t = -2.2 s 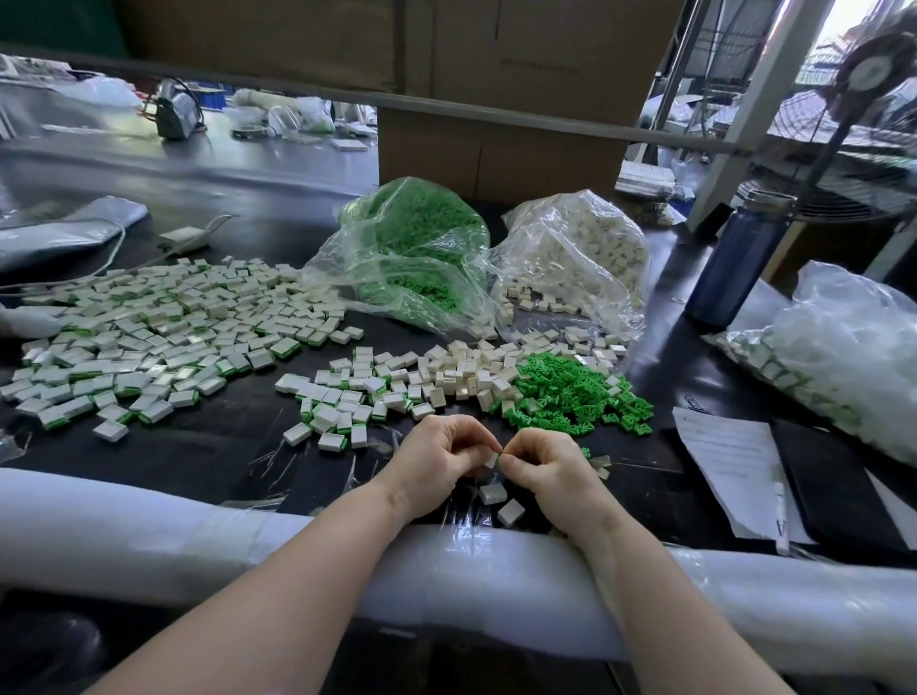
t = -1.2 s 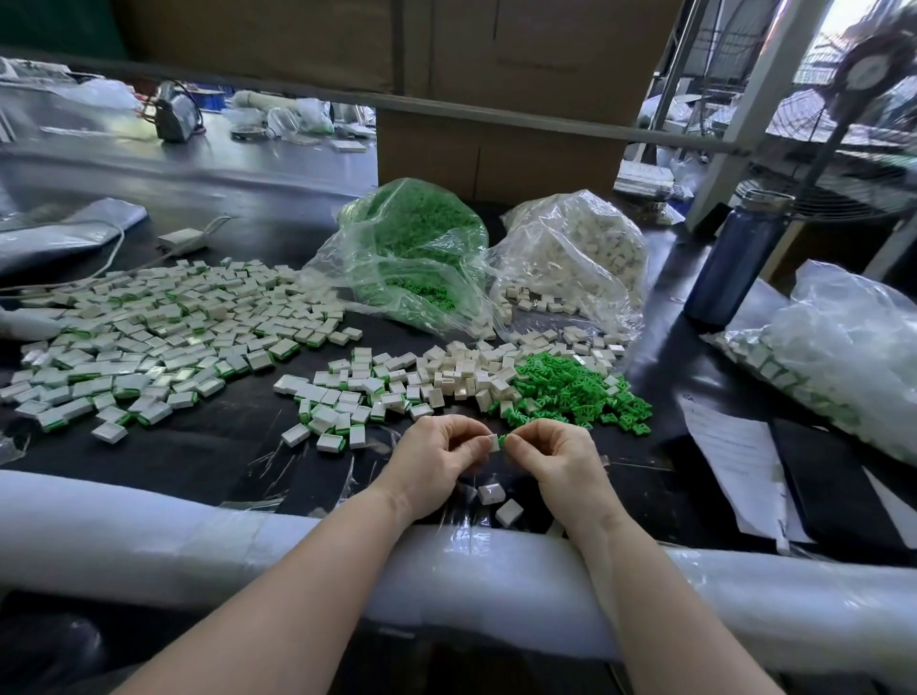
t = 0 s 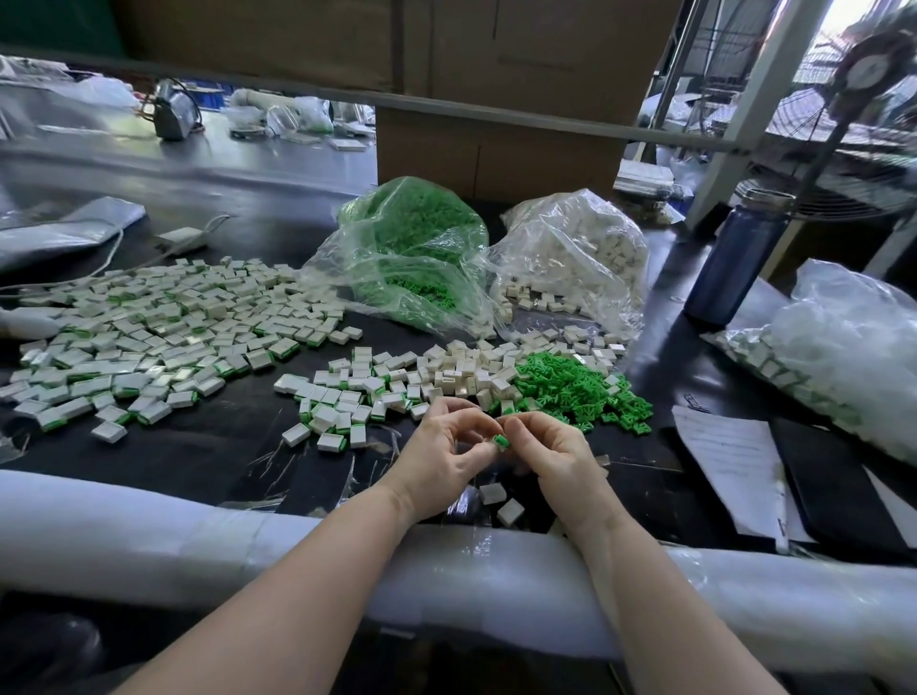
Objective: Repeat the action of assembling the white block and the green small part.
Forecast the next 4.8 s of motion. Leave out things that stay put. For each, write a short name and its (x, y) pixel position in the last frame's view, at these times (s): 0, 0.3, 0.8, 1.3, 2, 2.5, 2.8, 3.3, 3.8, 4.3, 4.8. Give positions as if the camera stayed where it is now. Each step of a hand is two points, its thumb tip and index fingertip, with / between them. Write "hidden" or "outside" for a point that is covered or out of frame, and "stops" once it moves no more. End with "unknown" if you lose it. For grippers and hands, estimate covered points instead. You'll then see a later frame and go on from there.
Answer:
white plastic block: (491, 446) hidden hidden hidden hidden hidden (493, 442) (488, 437) (491, 484) stops
left hand: (497, 442)/(504, 439) (499, 453)/(513, 443) (498, 459)/(513, 452) (503, 462)/(514, 453) (503, 462)/(514, 454) (502, 460)/(514, 452) (501, 441)/(502, 438) (492, 438)/(499, 429) (509, 451)/(503, 459) (494, 434)/(492, 396) (497, 413)/(493, 392)
right hand: (500, 422)/(487, 432) (489, 435)/(476, 445) (489, 440)/(476, 452) (491, 440)/(480, 457) (492, 439)/(480, 456) (490, 437)/(480, 457) (503, 423)/(496, 429) (488, 449)/(492, 443) (540, 429)/(534, 418) (534, 433)/(512, 394) (532, 429)/(514, 407)

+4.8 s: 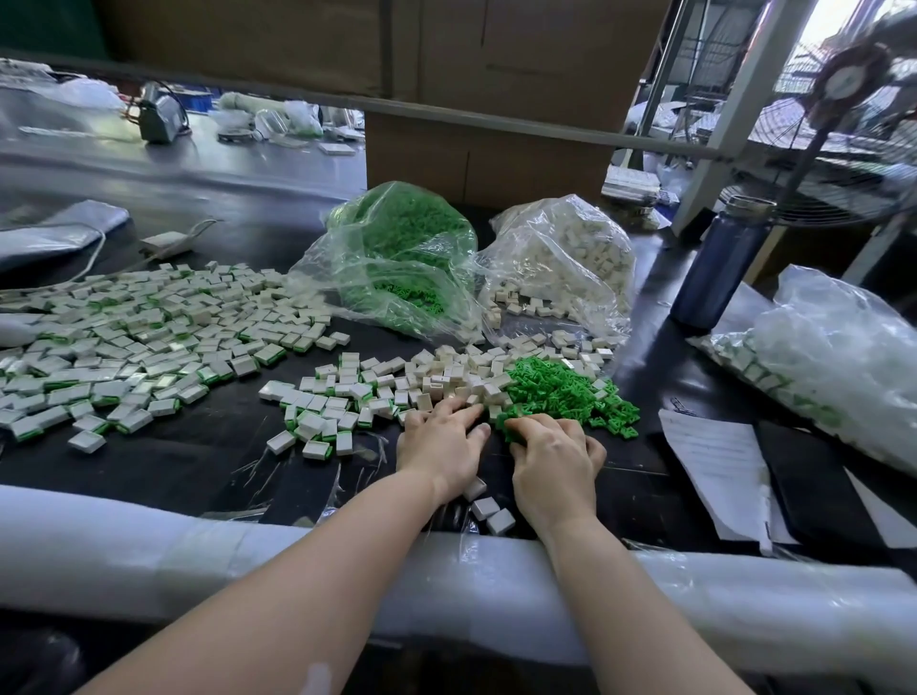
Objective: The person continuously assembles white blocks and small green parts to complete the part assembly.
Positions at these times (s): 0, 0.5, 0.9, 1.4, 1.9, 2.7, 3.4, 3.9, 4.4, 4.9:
white plastic block: hidden (473, 425) (459, 438) (469, 432) (484, 436) (486, 455) (487, 442) (486, 442) (485, 453) (487, 442)
small green plastic part: hidden hidden hidden (495, 430) (499, 430) (494, 450) (492, 435) (494, 439) (492, 451) (491, 443)
left hand: (485, 418)/(482, 397) (463, 426)/(465, 417) (460, 428)/(476, 422) (475, 431)/(481, 423) (486, 430)/(484, 435) (487, 447)/(497, 446) (487, 438)/(493, 431) (486, 436)/(492, 440) (484, 445)/(493, 446) (494, 442)/(502, 431)
right hand: (520, 434)/(502, 412) (522, 429)/(507, 414) (527, 421)/(510, 417) (505, 430)/(491, 420) (504, 431)/(497, 423) (488, 459)/(495, 449) (494, 437)/(494, 435) (492, 439)/(494, 448) (491, 446)/(490, 460) (489, 437)/(496, 443)

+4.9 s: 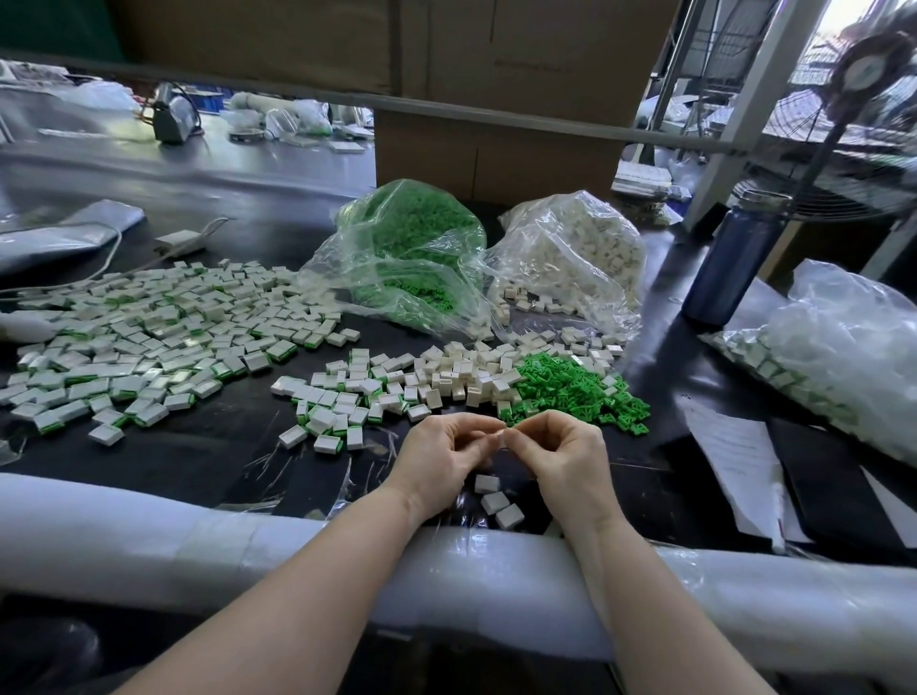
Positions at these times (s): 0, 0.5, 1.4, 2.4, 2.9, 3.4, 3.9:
left hand: (503, 437)/(510, 427) (490, 434)/(499, 430) (500, 441)/(511, 432) (499, 459)/(513, 451) (500, 458)/(513, 452) (508, 445)/(511, 440) (499, 445)/(501, 440)
right hand: (498, 433)/(504, 439) (506, 424)/(500, 422) (492, 432)/(481, 438) (491, 438)/(480, 451) (491, 438)/(481, 453) (497, 422)/(482, 444) (499, 439)/(500, 442)

